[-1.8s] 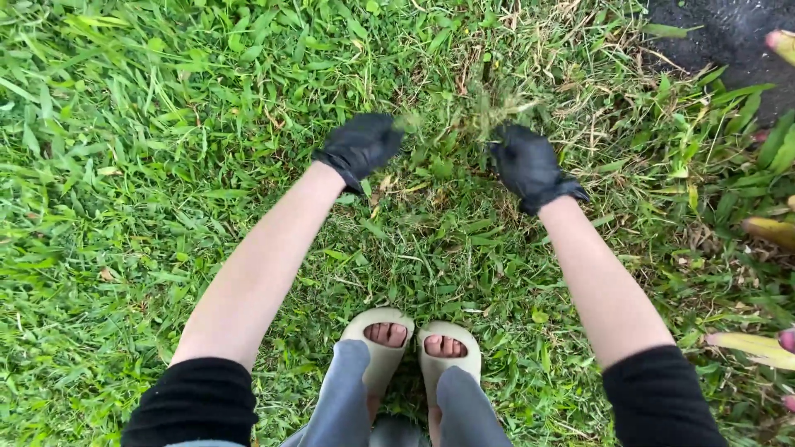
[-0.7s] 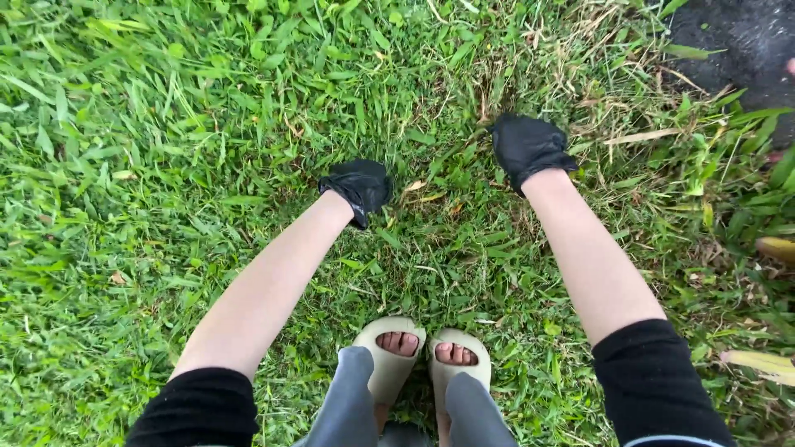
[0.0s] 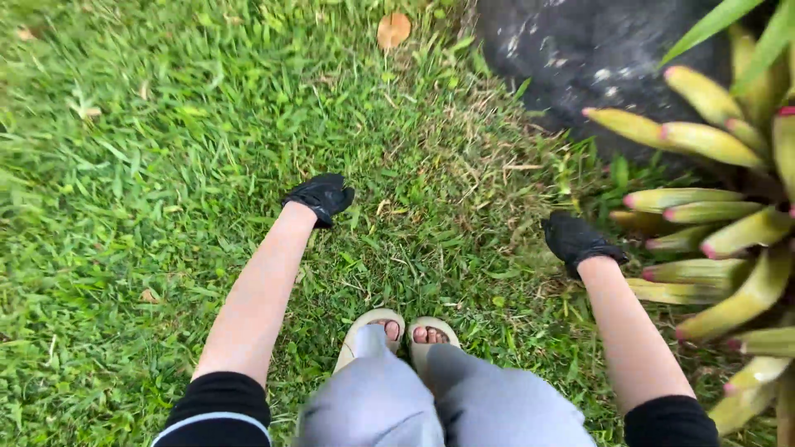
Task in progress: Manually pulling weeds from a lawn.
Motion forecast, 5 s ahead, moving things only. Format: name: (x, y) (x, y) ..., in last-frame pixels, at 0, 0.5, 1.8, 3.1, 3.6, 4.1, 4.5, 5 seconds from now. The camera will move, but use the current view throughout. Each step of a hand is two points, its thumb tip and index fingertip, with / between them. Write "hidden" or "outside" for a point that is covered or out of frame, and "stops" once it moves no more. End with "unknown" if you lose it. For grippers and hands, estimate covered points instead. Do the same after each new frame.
small tuft of grass: hidden hidden hidden hidden hidden hidden (285, 216) (285, 248)
left hand: (354, 191)/(343, 183) (358, 231)/(337, 218) (319, 199)/(314, 195) (297, 225)/(289, 224) (287, 226)/(285, 233) (228, 189)/(225, 200) (321, 252)/(300, 244) (286, 273)/(280, 271)
right hand: (544, 222)/(554, 222) (588, 249)/(605, 226) (446, 189)/(451, 190) (442, 175)/(463, 165) (447, 178)/(469, 167) (439, 156)/(455, 146) (381, 192)/(385, 192) (430, 171)/(443, 177)

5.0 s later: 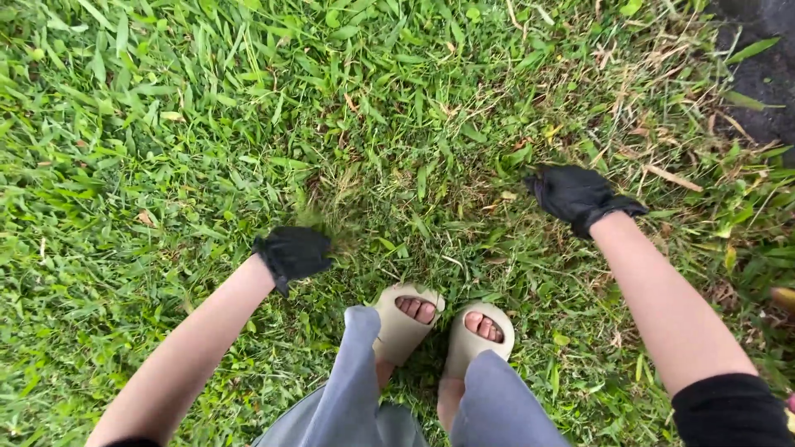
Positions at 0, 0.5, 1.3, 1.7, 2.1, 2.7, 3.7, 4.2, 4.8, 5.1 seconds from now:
small tuft of grass: (328, 223) (274, 56) hidden hidden hidden hidden hidden hidden hidden hidden
left hand: (324, 256)/(317, 248) (312, 113)/(277, 75) (325, 48)/(332, 5) (328, 67)/(314, 39) (343, 98)/(336, 90) (416, 181)/(402, 167) (391, 156)/(390, 153) (371, 82)/(336, 67) (353, 123)/(345, 131) (367, 163)/(360, 167)
right hand: (530, 179)/(542, 188) (554, 150)/(565, 155) (583, 206)/(614, 182) (565, 173)/(585, 147) (568, 176)/(585, 153) (553, 180)/(585, 153) (562, 183)/(589, 153) (549, 195)/(592, 143) (567, 184)/(568, 159) (563, 194)/(562, 177)

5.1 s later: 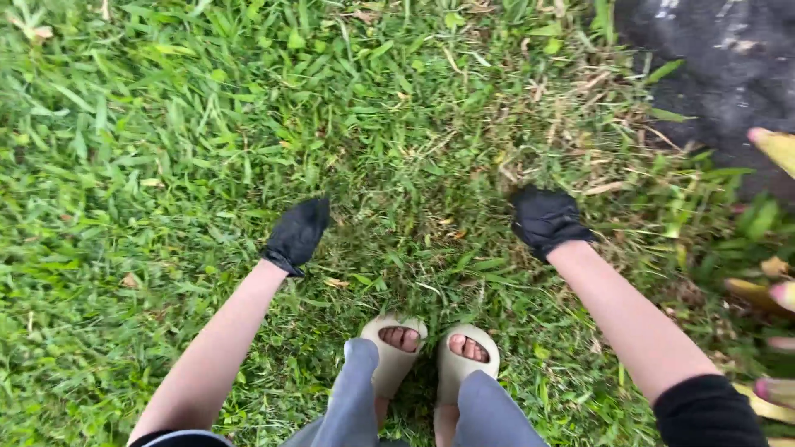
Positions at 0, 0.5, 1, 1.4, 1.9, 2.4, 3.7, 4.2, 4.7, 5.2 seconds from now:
clump of dry grass and weeds: hidden hidden hidden (624, 229) (607, 314) hidden hidden hidden hidden hidden
handful of weeds and dry stems: hidden hidden hidden hidden hidden hidden (698, 180) (654, 199) (657, 169) (609, 241)
left hand: (331, 211)/(328, 215) (404, 163)/(399, 151) (474, 180)/(451, 153) (467, 193)/(441, 174) (466, 205)/(448, 188) (459, 207)/(444, 186) (460, 193)/(442, 174) (453, 196)/(438, 179) (441, 210)/(430, 175) (427, 214)/(424, 194)
right hand: (522, 213)/(519, 197) (552, 257)/(553, 244) (631, 332)/(686, 300) (552, 259)/(612, 225) (611, 328)/(616, 322) (601, 220)/(674, 184) (654, 196)/(690, 191) (615, 225)/(630, 213) (629, 177)/(671, 171) (599, 245)/(599, 238)

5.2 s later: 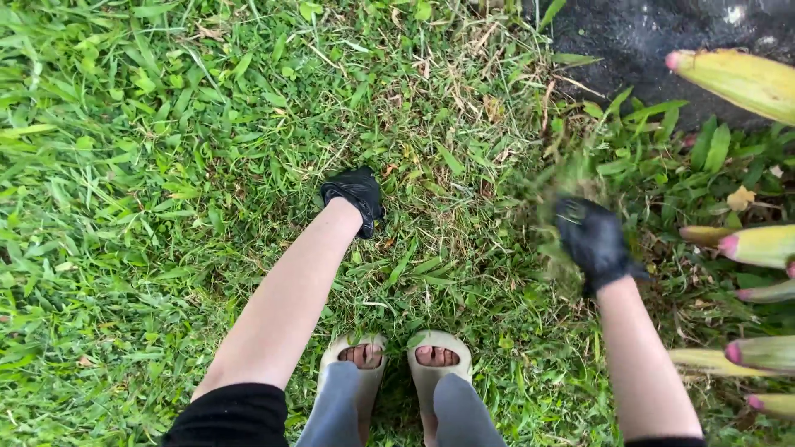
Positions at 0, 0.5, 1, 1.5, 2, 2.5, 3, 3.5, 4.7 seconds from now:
handful of weeds and dry stems: (565, 199) (517, 52) (514, 142) (456, 14) (449, 82) outside (412, 59) (457, 21) (481, 133)
left hand: (369, 215)/(363, 192) (374, 237)/(363, 196) (377, 235)/(366, 195) (379, 242)/(370, 198) (381, 236)/(368, 197) (385, 241)/(372, 197) (392, 236)/(377, 201) (380, 239)/(367, 195) (374, 236)/(364, 198)
right hand: (554, 207)/(556, 196) (479, 97)/(497, 60) (502, 170)/(513, 162) (408, 40)/(440, 21) (441, 102)/(456, 114) outside (382, 98)/(406, 107) (430, 59)/(481, 41) (469, 164)/(468, 138)

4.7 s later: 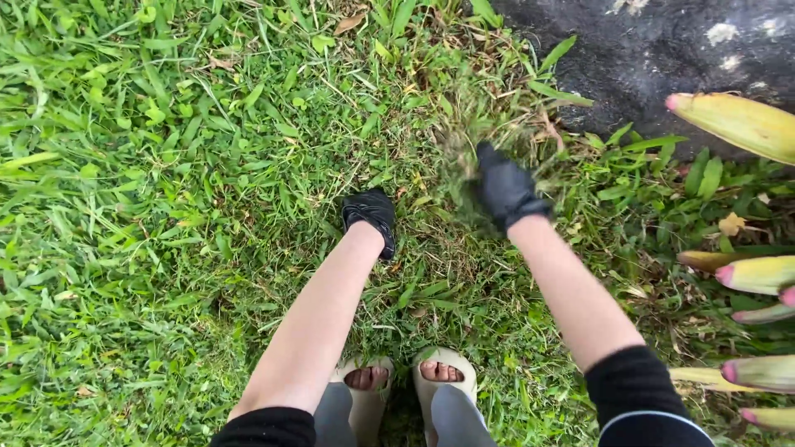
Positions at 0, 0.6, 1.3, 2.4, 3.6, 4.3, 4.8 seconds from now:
handful of weeds and dry stems: (491, 149) (555, 160) (574, 244) hidden hidden hidden hidden
left hand: (385, 250)/(374, 212) (378, 243)/(368, 212) (460, 161)/(448, 161) (452, 221)/(425, 219) (542, 217)/(520, 185) (524, 249)/(514, 213) (531, 265)/(526, 226)
right hand: (479, 179)/(478, 154) (522, 185)/(554, 145) (575, 215)/(621, 205) (605, 235)/(612, 236) (650, 388)/(676, 395) (609, 432)/(626, 430) (642, 360)/(649, 363)

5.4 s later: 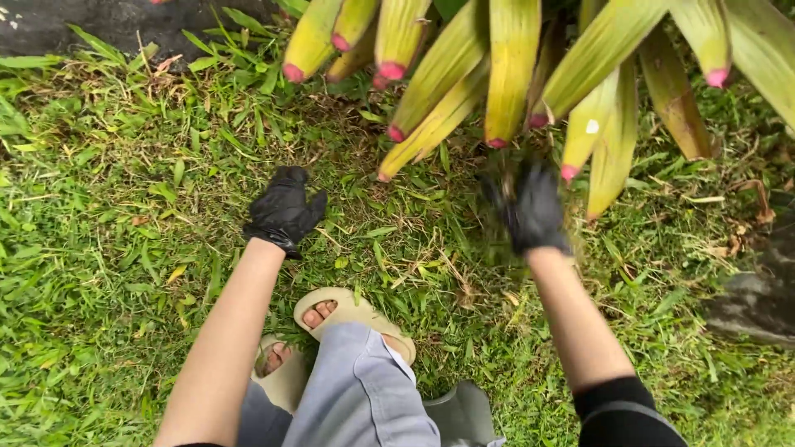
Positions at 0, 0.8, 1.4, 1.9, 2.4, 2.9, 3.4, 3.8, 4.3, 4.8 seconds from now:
left hand: (322, 195)/(301, 176) (306, 194)/(285, 173) (353, 159)/(330, 152) (268, 258)/(265, 266) (223, 236)/(190, 217) (275, 244)/(277, 245) (153, 313)/(154, 330) (203, 329)/(197, 341) (205, 392)/(213, 396) (193, 414)/(202, 410)
right hand: (503, 196)/(533, 168) (483, 209)/(509, 186) (440, 213)/(446, 199) (437, 177)/(446, 171) (364, 203)/(362, 182) (445, 172)/(448, 150) (287, 224)/(292, 216) (288, 167)/(307, 152) (196, 252)/(220, 231) (184, 322)/(184, 297)

